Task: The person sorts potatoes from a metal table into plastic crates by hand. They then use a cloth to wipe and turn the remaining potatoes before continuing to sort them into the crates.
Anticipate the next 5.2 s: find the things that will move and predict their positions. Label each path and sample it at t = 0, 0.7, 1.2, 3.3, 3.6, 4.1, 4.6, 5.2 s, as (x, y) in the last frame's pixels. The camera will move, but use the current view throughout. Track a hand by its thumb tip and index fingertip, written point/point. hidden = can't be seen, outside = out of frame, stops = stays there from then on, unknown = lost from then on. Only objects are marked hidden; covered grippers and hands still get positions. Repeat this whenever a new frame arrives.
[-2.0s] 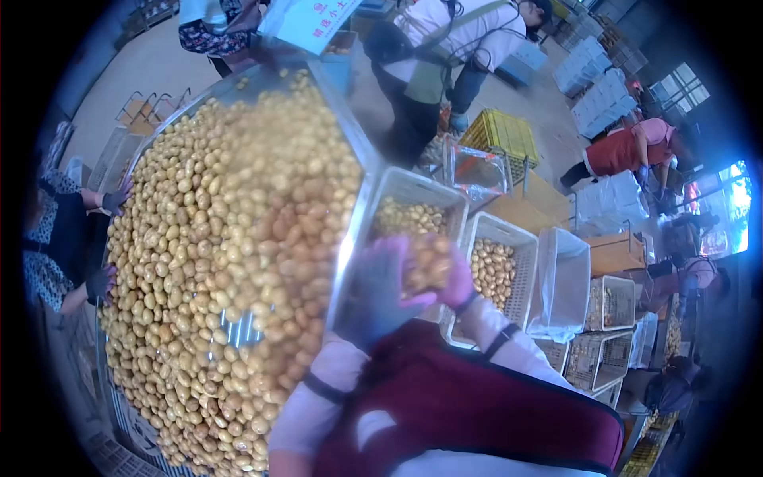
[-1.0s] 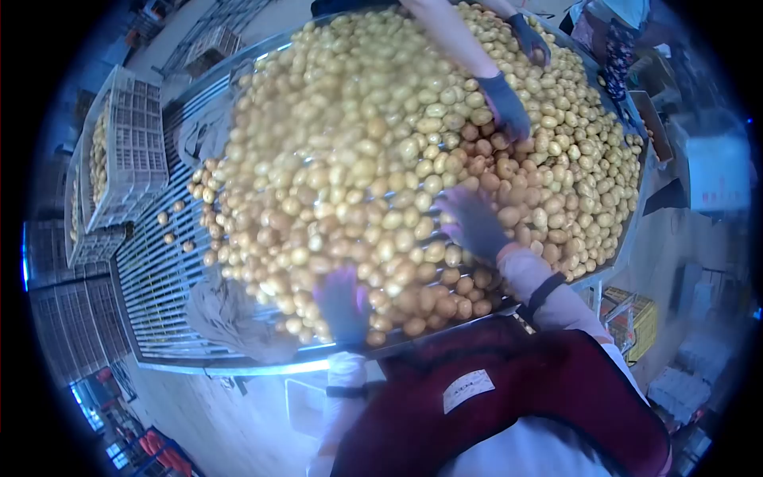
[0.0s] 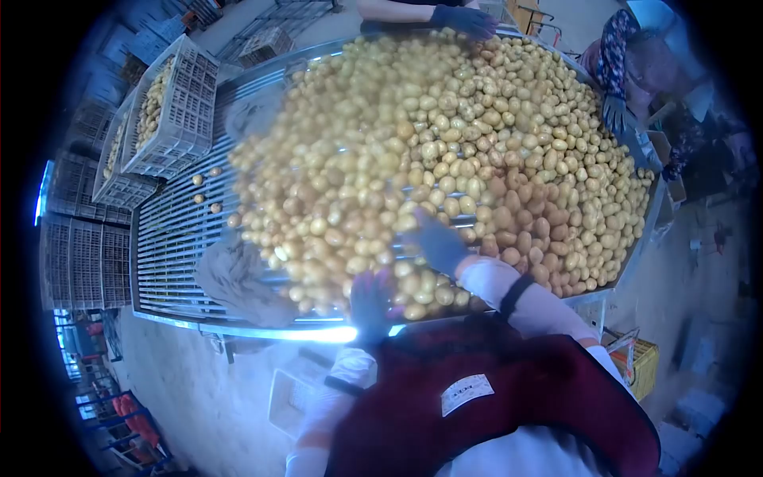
handful of potatoes: hidden (362, 289) (439, 242) (545, 424) hidden hidden hidden hidden
left hand: (400, 306)/(386, 276) (377, 290)/(359, 275) (424, 255)/(414, 235) (547, 412)/(574, 402) (499, 290)/(517, 266) (438, 266)/(433, 243) (446, 256)/(439, 242) (486, 267)/(492, 240)
right hand: (411, 242)/(410, 222) (398, 256)/(402, 249) (443, 238)/(423, 246) (555, 436)/(561, 426) (557, 422)/(558, 418) (513, 267)/(523, 249) (524, 240)/(532, 229) (534, 284)/(557, 262)

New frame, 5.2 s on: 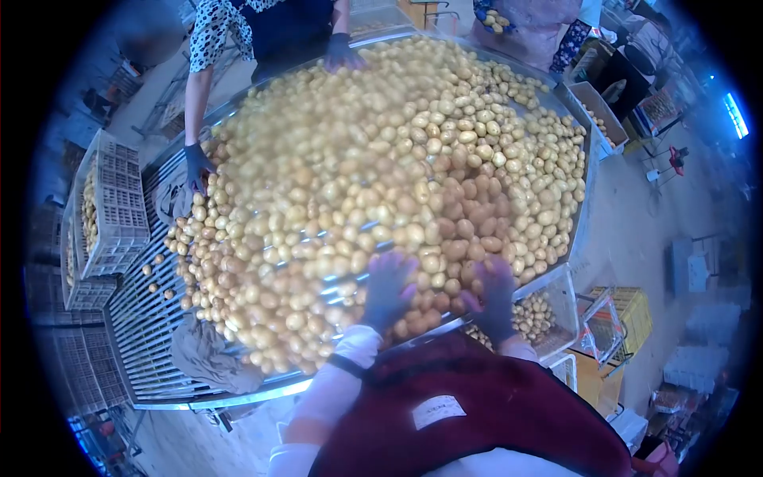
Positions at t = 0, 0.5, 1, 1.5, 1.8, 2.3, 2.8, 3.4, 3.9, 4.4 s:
left hand: (413, 290)/(412, 263) (353, 250)/(346, 236) (339, 197)/(322, 180) (358, 204)/(340, 187) (367, 208)/(347, 189) (365, 205)/(351, 195) (320, 265)/(330, 249) (318, 255)/(325, 247) (347, 243)/(345, 239) (340, 268)/(336, 258)
right hand: (467, 294)/(485, 264) (432, 164)/(435, 139) (373, 166)/(378, 152) (426, 226)/(430, 220) (384, 189)/(382, 169) (436, 234)/(437, 209) (390, 200)/(397, 193) (375, 209)/(394, 198) (369, 211)/(384, 201) (353, 225)/(352, 216)

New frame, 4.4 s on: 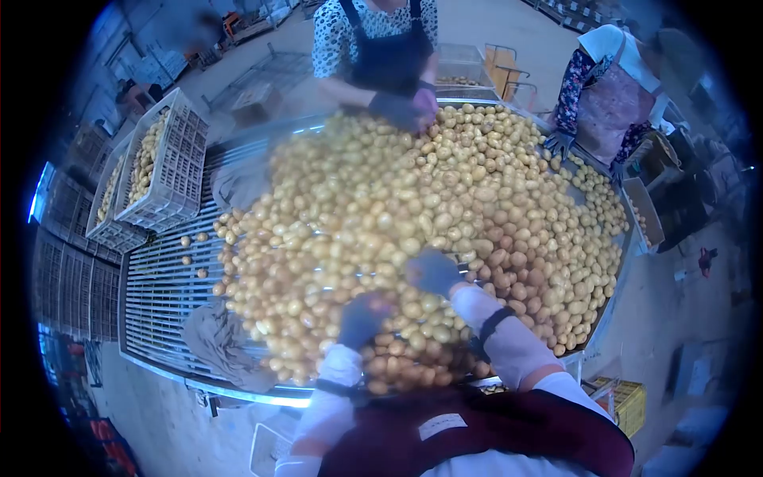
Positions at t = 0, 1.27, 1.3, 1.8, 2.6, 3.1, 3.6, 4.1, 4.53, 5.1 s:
handful of potatoes: (380, 305) (551, 458) (549, 467) hidden hidden hidden hidden hidden hidden hidden
handful of potatoes: hidden hidden hidden hidden hidden hidden hidden (410, 309) (380, 311) (411, 322)
left hand: (389, 310)/(387, 300) (533, 462)/(556, 456) (531, 456)/(554, 450) (418, 328)/(419, 302) (414, 315)/(405, 293) (407, 318)/(400, 294) (412, 323)/(402, 297) (400, 294)/(423, 285) (363, 299)/(384, 293) (400, 302)/(419, 298)
right hand: (410, 275)/(410, 266) (558, 458)/(561, 448) (552, 464)/(557, 457) (563, 401)/(572, 400) (551, 255)/(557, 249) (492, 240)/(498, 227) (453, 260)/(456, 243) (420, 318)/(422, 288) (538, 297)/(540, 282) (499, 258)/(502, 245)

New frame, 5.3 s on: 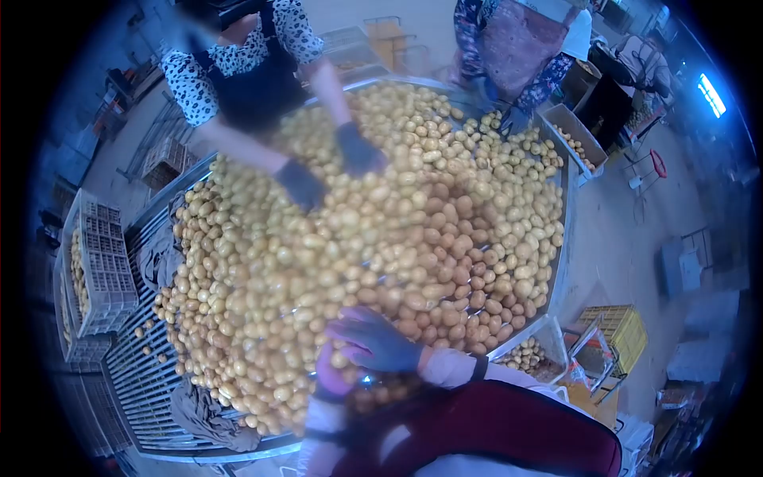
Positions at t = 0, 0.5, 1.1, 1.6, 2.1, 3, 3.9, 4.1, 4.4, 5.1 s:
handful of potatoes: (343, 359) (325, 347) (326, 346) (327, 344) (326, 347) (367, 354) hidden hidden hidden hidden
left hand: (329, 336)/(350, 325) (310, 340)/(319, 328) (310, 337)/(318, 323) (317, 340)/(319, 322) (306, 335)/(321, 321) (350, 345)/(372, 332) (498, 429)/(505, 419) (374, 353)/(368, 332) (340, 362)/(321, 338) (342, 337)/(327, 317)
right hand: (346, 350)/(334, 331) (411, 254)/(410, 227) (381, 247)/(389, 235) (418, 283)/(421, 275) (467, 266)/(470, 260) (428, 349)/(423, 333) (513, 476)/(518, 472) (513, 424)/(514, 419) (414, 346)/(428, 321) (386, 169)/(388, 153)

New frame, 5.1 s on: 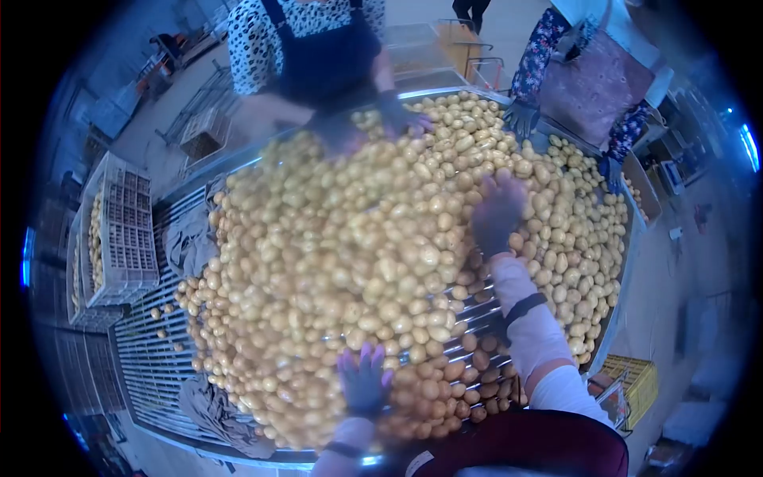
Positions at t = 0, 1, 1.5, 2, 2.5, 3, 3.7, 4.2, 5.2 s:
handful of potatoes: hidden hidden hidden hidden (469, 362) (446, 406) hidden hidden hidden
left hand: (391, 373)/(380, 351) (373, 307)/(367, 295) (401, 350)/(397, 342) (365, 292)/(360, 280) (379, 316)/(368, 300) (442, 416)/(431, 387) (359, 388)/(336, 364) (414, 387)/(395, 358) (279, 409)/(253, 402)
right hand: (473, 203)/(477, 185) (422, 276)/(420, 262) (428, 310)/(436, 303) (411, 257)/(410, 245) (467, 349)/(461, 339) (475, 389)/(438, 386) (587, 441)/(580, 437) (481, 279)/(488, 250) (426, 367)/(426, 361)

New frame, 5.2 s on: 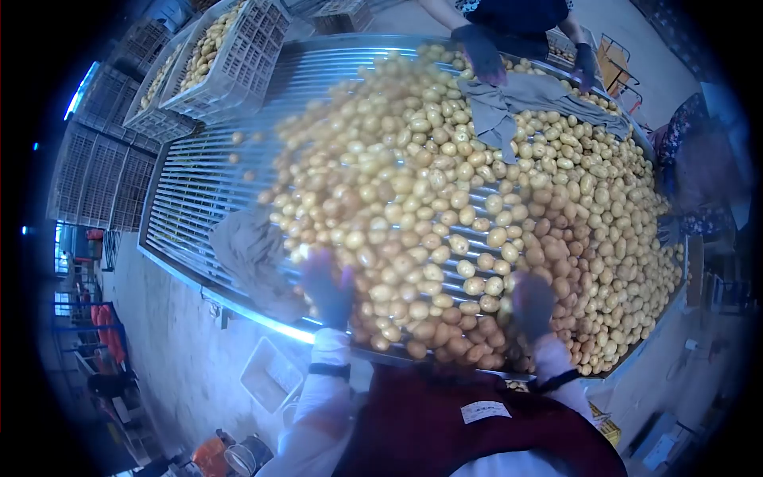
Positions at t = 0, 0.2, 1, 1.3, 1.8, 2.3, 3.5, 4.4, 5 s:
left hand: (351, 270)/(329, 250) (387, 283)/(366, 259) (385, 312)/(383, 289) (359, 304)/(358, 281) (382, 292)/(390, 268) (352, 257)/(347, 240) (369, 286)/(368, 258) (477, 311)/(482, 272) (368, 270)/(354, 251)
right hand: (519, 288)/(519, 284) (548, 244)/(550, 237) (490, 277)/(487, 260) (392, 288)/(383, 275) (436, 277)/(436, 258) (381, 258)/(380, 249) (571, 450)/(568, 440) (517, 283)/(523, 271) (467, 264)/(471, 251)

